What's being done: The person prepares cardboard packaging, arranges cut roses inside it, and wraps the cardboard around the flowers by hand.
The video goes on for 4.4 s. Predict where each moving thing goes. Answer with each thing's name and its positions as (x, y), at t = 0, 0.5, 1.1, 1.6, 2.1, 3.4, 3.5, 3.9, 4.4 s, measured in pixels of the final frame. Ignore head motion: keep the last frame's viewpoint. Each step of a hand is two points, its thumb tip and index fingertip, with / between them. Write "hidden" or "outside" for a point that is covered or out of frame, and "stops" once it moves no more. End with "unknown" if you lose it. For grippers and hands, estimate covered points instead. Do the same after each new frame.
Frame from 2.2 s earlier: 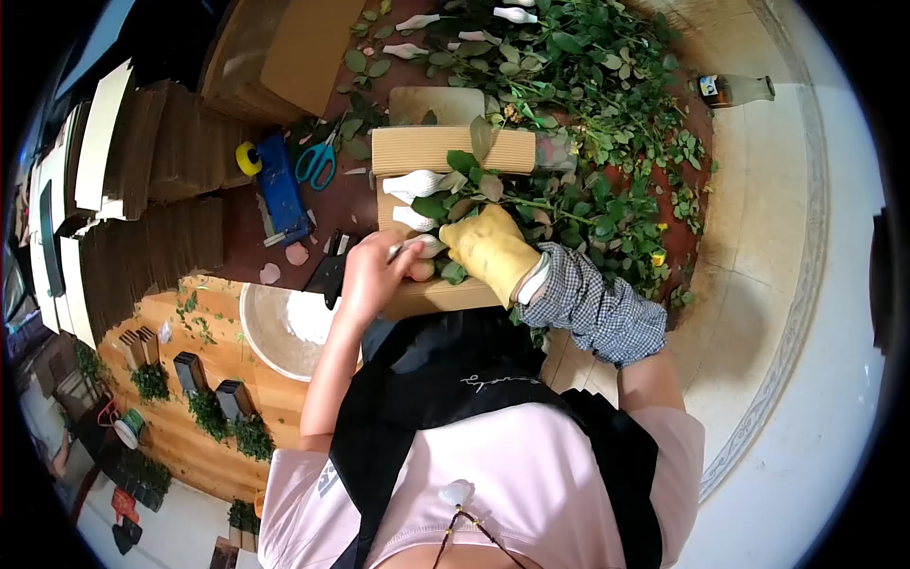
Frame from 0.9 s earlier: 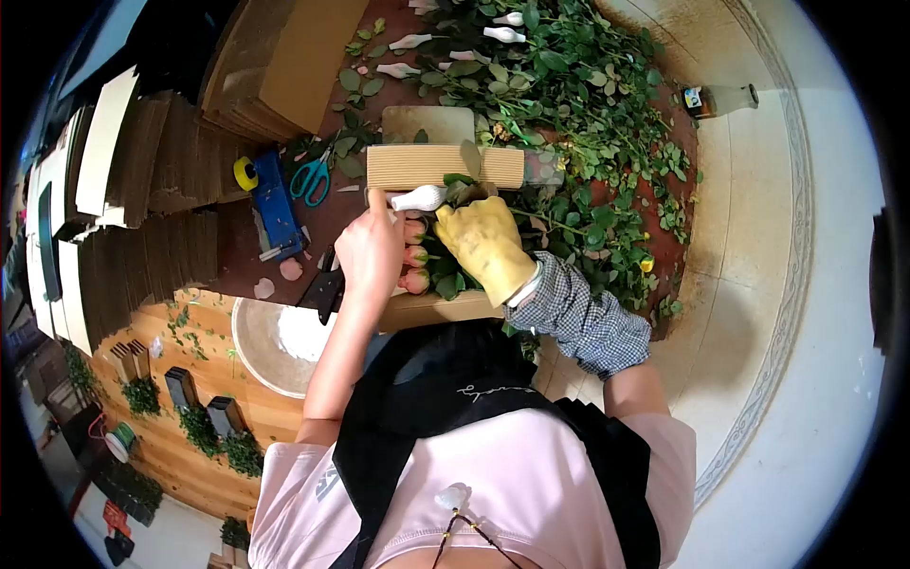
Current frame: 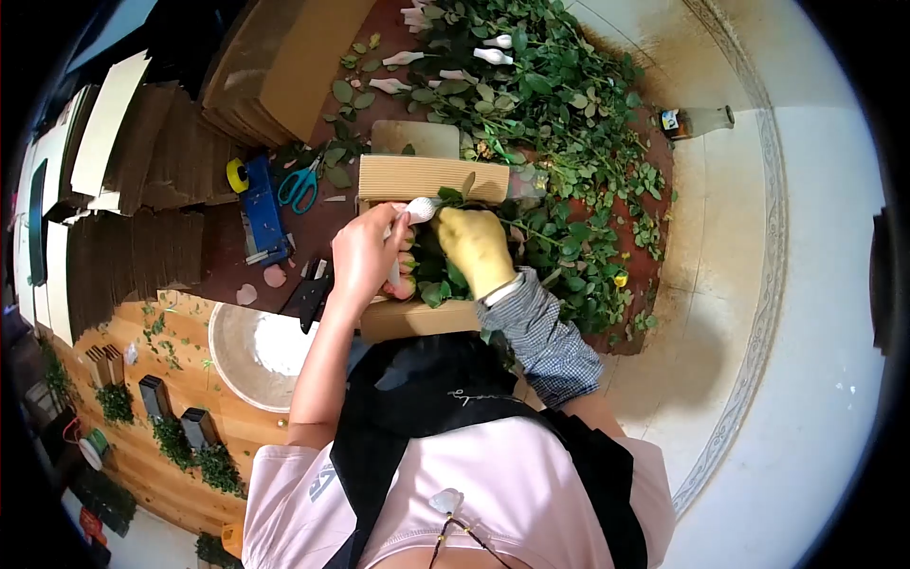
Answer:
bunch of pink roses: (491, 242) (470, 243) (480, 247) (469, 243) stops
left hand: (407, 217)/(391, 219) (250, 335)/(230, 327) (396, 269)/(389, 246) (364, 264)/(367, 254) (358, 262)/(363, 242) (398, 283)/(399, 268) (397, 280)/(398, 267) (400, 241)/(381, 217) (399, 241)/(380, 217)
right hand: (441, 226)/(444, 222) (439, 267)/(430, 242) (446, 277)/(464, 271) (420, 280)/(426, 259) (402, 293)/(405, 262) (419, 234)/(429, 221) (413, 230)/(426, 222) (418, 250)/(419, 233) (411, 219)/(417, 229)

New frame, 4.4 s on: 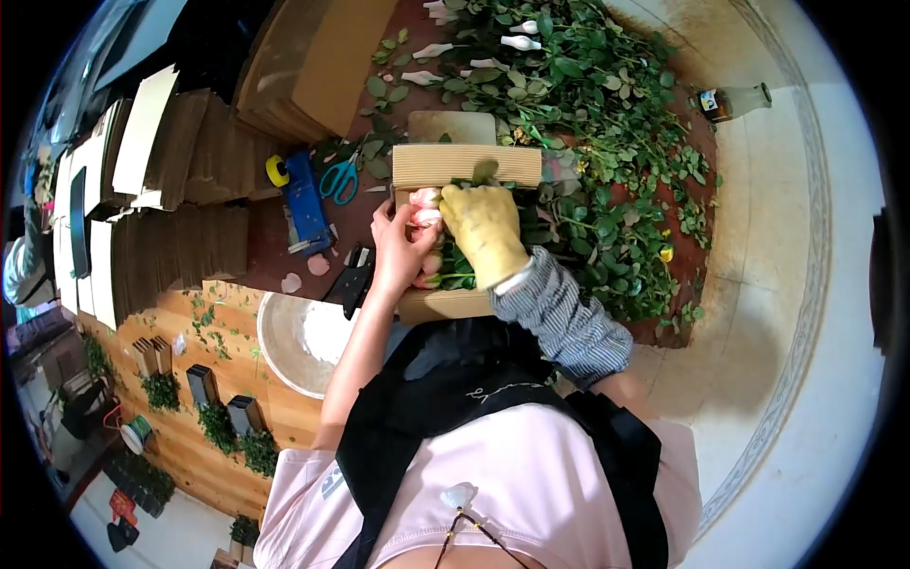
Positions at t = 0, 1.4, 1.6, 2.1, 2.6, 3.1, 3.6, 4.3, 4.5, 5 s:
small cardboard divider sheet: (144, 128) (144, 128) (144, 128) (144, 128) (153, 110) (145, 142) (433, 232) (432, 235) (434, 236) (432, 222)
left hand: (436, 227)/(417, 205) (399, 257)/(406, 264) (411, 266)/(408, 262) (427, 283)/(429, 256) (162, 130)/(127, 106) (169, 181)/(114, 137) (428, 234)/(411, 237) (444, 271)/(450, 209) (446, 269)/(448, 208) (437, 254)/(449, 213)
right hand: (444, 204)/(452, 214) (441, 244)/(455, 243) (446, 250)/(456, 241) (446, 260)/(460, 249) (443, 259)/(453, 239) (439, 258)/(455, 241) (463, 229)/(454, 221) (454, 252)/(458, 221) (483, 347)/(457, 324) (477, 271)/(489, 210)

